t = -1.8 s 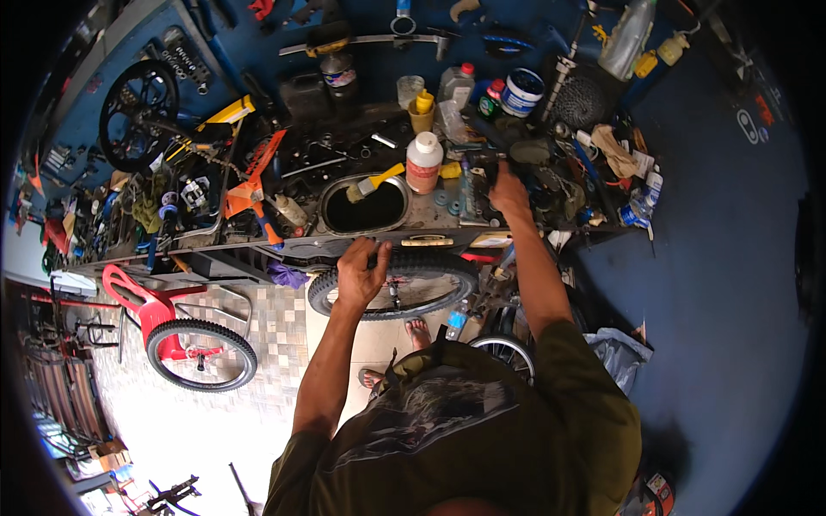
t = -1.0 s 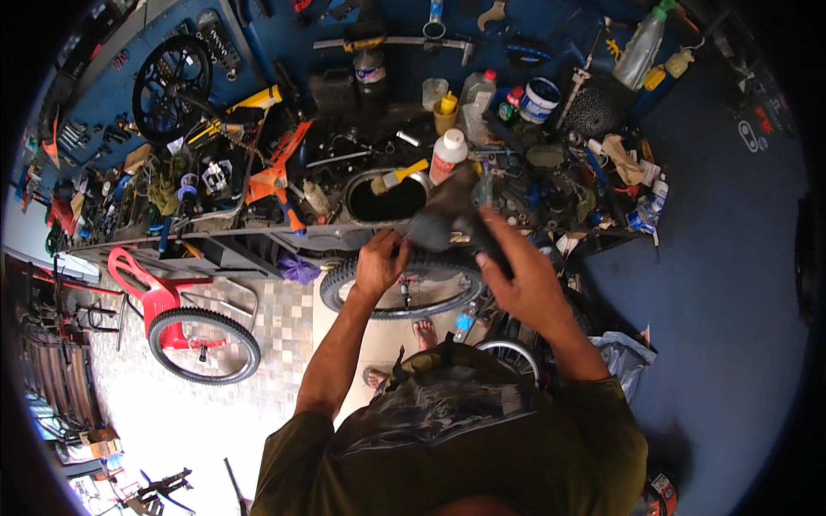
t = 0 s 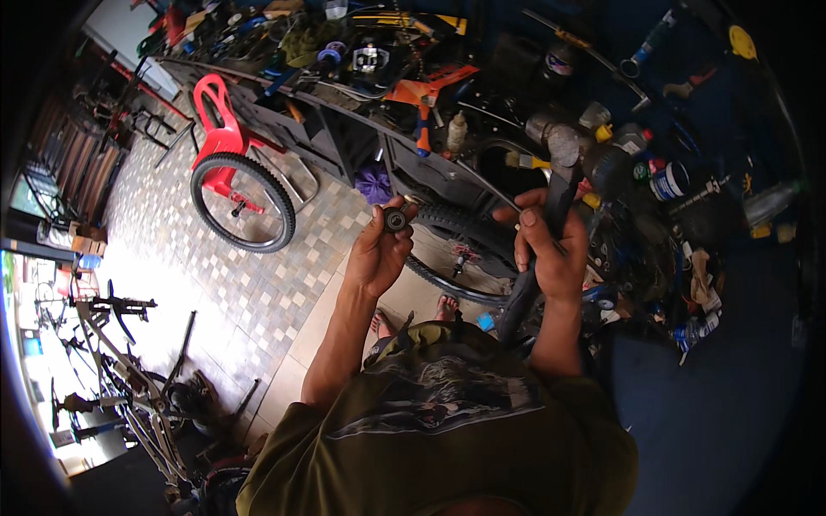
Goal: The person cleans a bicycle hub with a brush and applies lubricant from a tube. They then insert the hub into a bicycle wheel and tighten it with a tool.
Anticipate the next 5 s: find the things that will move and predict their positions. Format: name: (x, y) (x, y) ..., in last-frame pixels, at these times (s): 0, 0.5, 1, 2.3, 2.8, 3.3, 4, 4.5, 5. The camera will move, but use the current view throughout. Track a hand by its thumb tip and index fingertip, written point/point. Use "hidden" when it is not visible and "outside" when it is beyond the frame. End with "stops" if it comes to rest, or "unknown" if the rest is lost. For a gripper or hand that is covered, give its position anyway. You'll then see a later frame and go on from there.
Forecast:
black-handled mallet: (555, 217) (479, 240) (403, 259) (346, 273) (382, 266) (320, 250) (281, 223) (311, 254) (324, 261)
small black cylindrical freehub body: (395, 221) (355, 249) (352, 264) (344, 271) (320, 269) (279, 266) (258, 265) (302, 284) (319, 282)
thin metal punch rod: (507, 204) (467, 262) (390, 278) (361, 286) (376, 284) (304, 268) (277, 236) (311, 263) (322, 268)
left hand: (369, 207)/(399, 201) (336, 235)/(352, 235) (342, 245)/(355, 249) (336, 250)/(349, 255) (314, 249)/(321, 252) (276, 277)/(281, 251) (269, 268)/(258, 260) (308, 285)/(300, 281) (324, 283)/(316, 279)
right hand: (528, 210)/(520, 201) (448, 251)/(442, 252) (382, 272)/(385, 267) (343, 283)/(352, 263) (353, 279)/(355, 260) (300, 266)/(302, 257) (275, 234)/(278, 233) (308, 260)/(312, 259) (320, 266)/(323, 264)

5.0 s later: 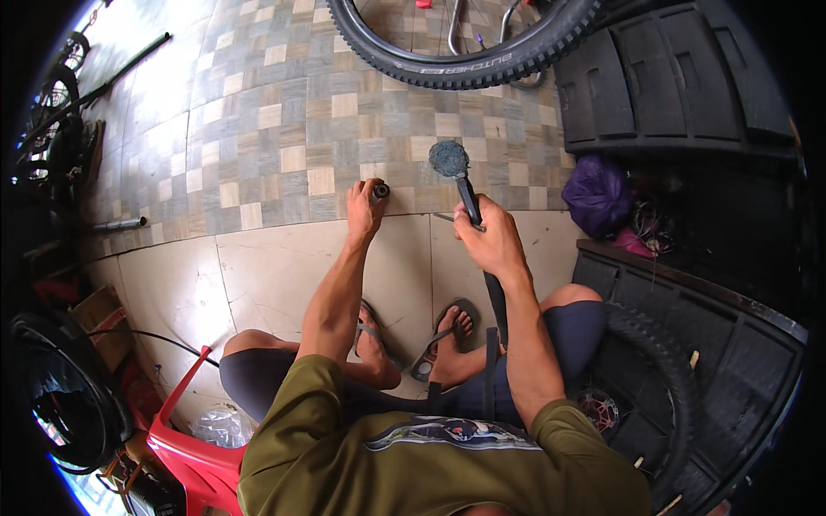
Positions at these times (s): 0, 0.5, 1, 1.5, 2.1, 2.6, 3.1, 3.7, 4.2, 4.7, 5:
black-handled mallet: (475, 217) (471, 215) (468, 220) (470, 221) (470, 217) (436, 201) (454, 210) (460, 211) (452, 208) (426, 207) (425, 209)
thin metal punch rod: (454, 222) (455, 223) (455, 228) (457, 228) (456, 225) (421, 210) (363, 173) (378, 174) stops
left hand: (383, 200)/(379, 181) (373, 195)/(381, 190) (376, 191)/(382, 189) (376, 193)/(381, 191) (371, 194)/(378, 188) (427, 226)/(425, 199) (367, 178)/(368, 172) (379, 176)/(377, 175) (381, 178)/(381, 176) stops
right hand: (460, 214)/(464, 215) (458, 213)/(462, 215) (454, 220)/(459, 220) (456, 218)/(462, 223) (457, 216)/(462, 221) (425, 202)/(436, 205) (437, 203)/(446, 196) (443, 203)/(449, 197) (436, 202)/(442, 197) (412, 203)/(420, 199) (412, 205)/(420, 192)

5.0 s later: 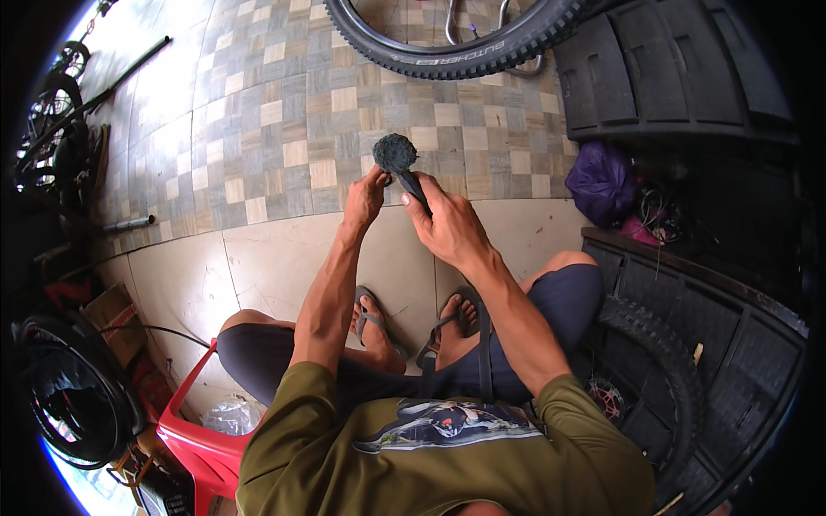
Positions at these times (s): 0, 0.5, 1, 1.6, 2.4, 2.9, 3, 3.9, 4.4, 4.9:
black-handled mallet: (421, 200) (424, 201) (424, 204) (418, 208) (418, 207) (434, 203) (432, 202) (425, 206) (422, 208) (407, 213)
left hand: (382, 176)/(385, 167) (380, 173)/(381, 169) (379, 177)/(379, 176) (378, 181)/(380, 175) (379, 181)/(380, 179) (383, 176)/(384, 174) (384, 176)/(384, 175) (379, 174)/(381, 170) (377, 179)/(377, 178) (374, 185)/(373, 183)
right hand: (408, 196)/(416, 183) (414, 196)/(421, 186) (412, 201)/(421, 193) (406, 205)/(411, 190) (408, 207)/(415, 198) (423, 198)/(429, 192) (422, 199)/(428, 192) (413, 201)/(420, 195) (411, 206)/(418, 195) (399, 211)/(406, 200)

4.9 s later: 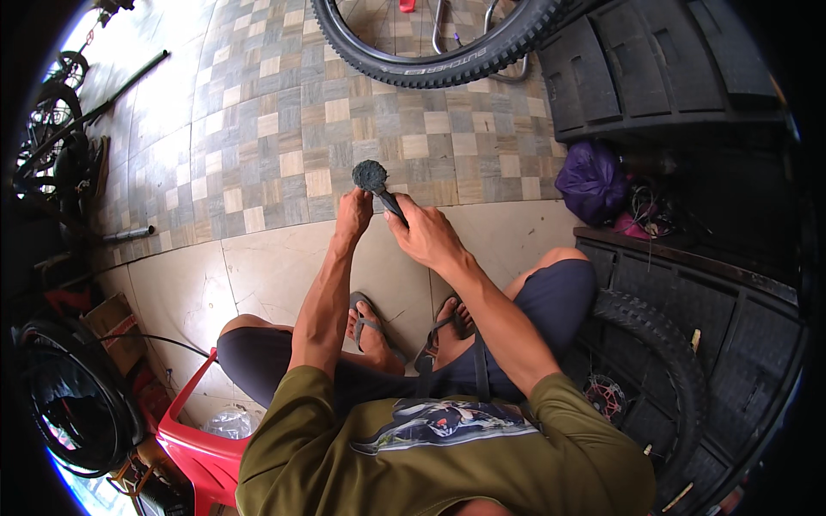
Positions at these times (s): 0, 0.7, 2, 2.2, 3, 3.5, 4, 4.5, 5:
black-handled mallet: (399, 215) (445, 210) (724, 304) hidden hidden outside hidden hidden hidden
small black cylindrical freehub body: (377, 187) (376, 187) (410, 281) (488, 398) hidden hidden hidden hidden hidden
thin metal punch rod: (373, 188) (379, 196) (377, 235) (415, 238) hidden hidden hidden hidden hidden
left hand: (368, 193)/(367, 191) (368, 196)/(377, 190) (400, 260)/(388, 266) (462, 304)/(447, 337) unknown
right hand: (391, 213)/(397, 203) (432, 207)/(438, 211) (693, 310)/(661, 301) unknown

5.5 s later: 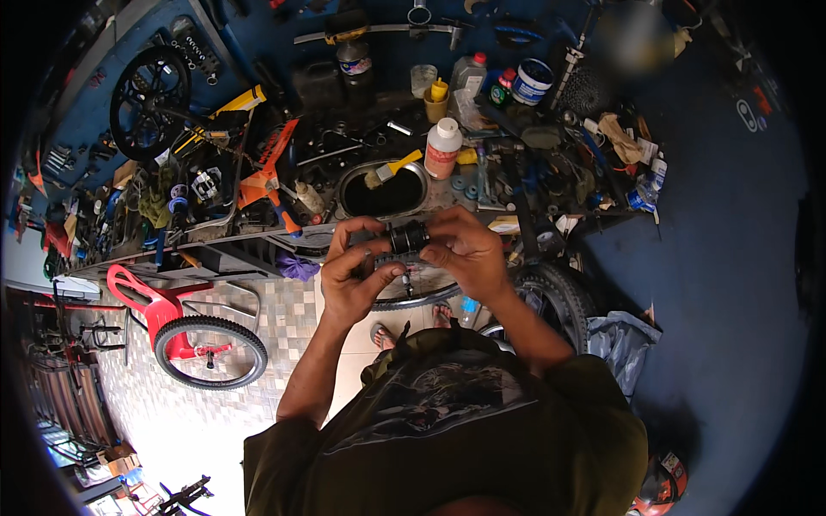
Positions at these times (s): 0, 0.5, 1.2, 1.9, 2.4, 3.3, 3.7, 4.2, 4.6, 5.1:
small black cylindrical freehub body: (408, 237) (422, 257) (410, 247) (361, 228) (373, 253) (390, 256) (383, 256) (395, 253) (450, 224) (420, 252)
left hand: (398, 265)/(391, 245) (425, 295)/(413, 252) (393, 249)/(394, 248) (339, 236)/(351, 230) (347, 241)/(359, 243) (327, 262)/(368, 250) (325, 255)/(371, 249) (390, 267)/(388, 255) (447, 239)/(442, 211) (429, 263)/(415, 247)
right hand: (421, 261)/(422, 228) (430, 275)/(429, 247) (416, 288)/(409, 257) (495, 166)/(499, 149) (390, 265)/(373, 232) (391, 278)/(391, 242) (385, 273)/(377, 243) (401, 254)/(400, 242) (450, 240)/(452, 212) (546, 101)/(549, 92)

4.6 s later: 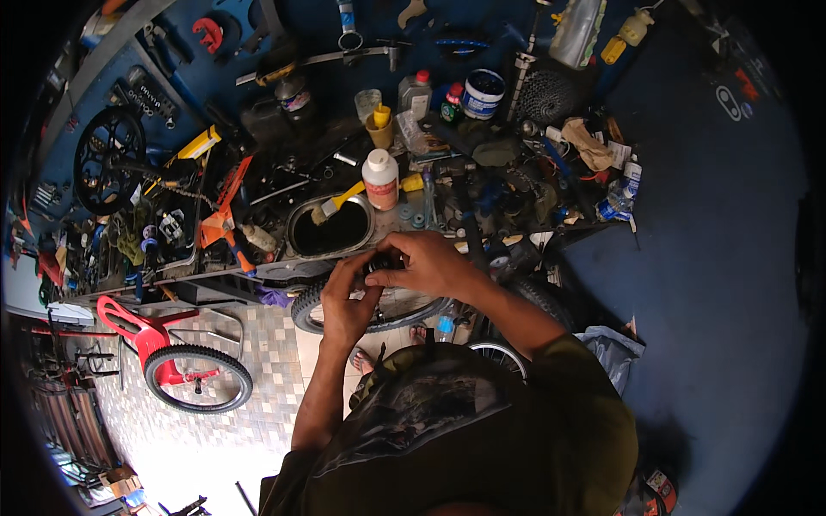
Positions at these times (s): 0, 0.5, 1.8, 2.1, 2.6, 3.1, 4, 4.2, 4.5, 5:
small black cylindrical freehub body: (378, 264) (361, 289) (329, 305) (317, 295) (315, 296) (297, 318) (299, 312) (298, 311) stops
blue-green grease syringe tube: hidden hidden hidden (470, 124) (356, 267) (298, 300) (295, 286) (289, 295) stops
left hand: (380, 279)/(370, 252) (369, 300)/(356, 284) (344, 316)/(317, 295) (331, 306)/(299, 284) (324, 313)/(294, 290) (313, 332)/(276, 308) (302, 325)/(280, 307) (292, 321)/(279, 305) stops
right hand: (374, 283)/(381, 252) (495, 114)/(499, 104) (413, 157)/(412, 139) (471, 107)/(476, 96) (455, 150)/(362, 195) (333, 214)/(284, 235) (335, 195)/(288, 217) (317, 203)/(274, 232) (306, 208)/(262, 234) (296, 214)/(257, 236)

